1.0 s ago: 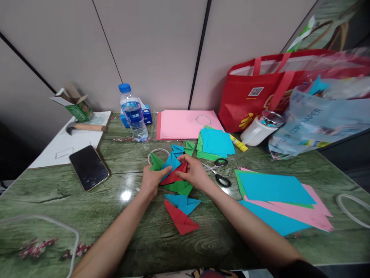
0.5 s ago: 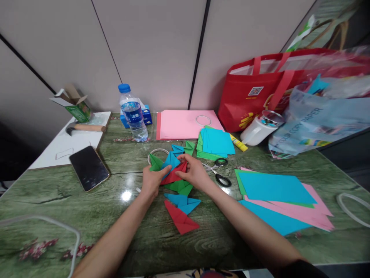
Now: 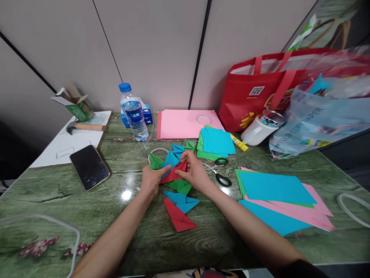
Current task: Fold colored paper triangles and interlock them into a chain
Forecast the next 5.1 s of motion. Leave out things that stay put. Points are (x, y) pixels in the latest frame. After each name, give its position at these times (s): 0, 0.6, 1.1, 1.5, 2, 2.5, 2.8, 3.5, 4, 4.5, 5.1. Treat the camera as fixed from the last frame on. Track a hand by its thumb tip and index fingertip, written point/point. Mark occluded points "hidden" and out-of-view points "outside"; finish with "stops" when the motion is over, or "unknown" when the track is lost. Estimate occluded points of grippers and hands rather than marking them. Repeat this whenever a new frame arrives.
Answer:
chain of interlocked green, blue and red paper triangles: (175, 178) (179, 177) (182, 176) stops
left hand: (174, 166)/(167, 165) (174, 166)/(171, 164) (173, 166)/(174, 162) (175, 170)/(174, 164) (177, 175)/(174, 164) (177, 173)/(175, 163) (177, 175)/(174, 163) (179, 174)/(174, 165) (178, 174)/(174, 171) stops
right hand: (176, 172)/(179, 161) (180, 170)/(178, 163) (181, 169)/(180, 162) (181, 169)/(180, 163) (182, 169)/(181, 162) (182, 168)/(182, 161) (182, 168)/(182, 161) (180, 167)/(183, 163) (182, 165)/(183, 166) (180, 164)/(183, 167) (180, 162)/(184, 169)

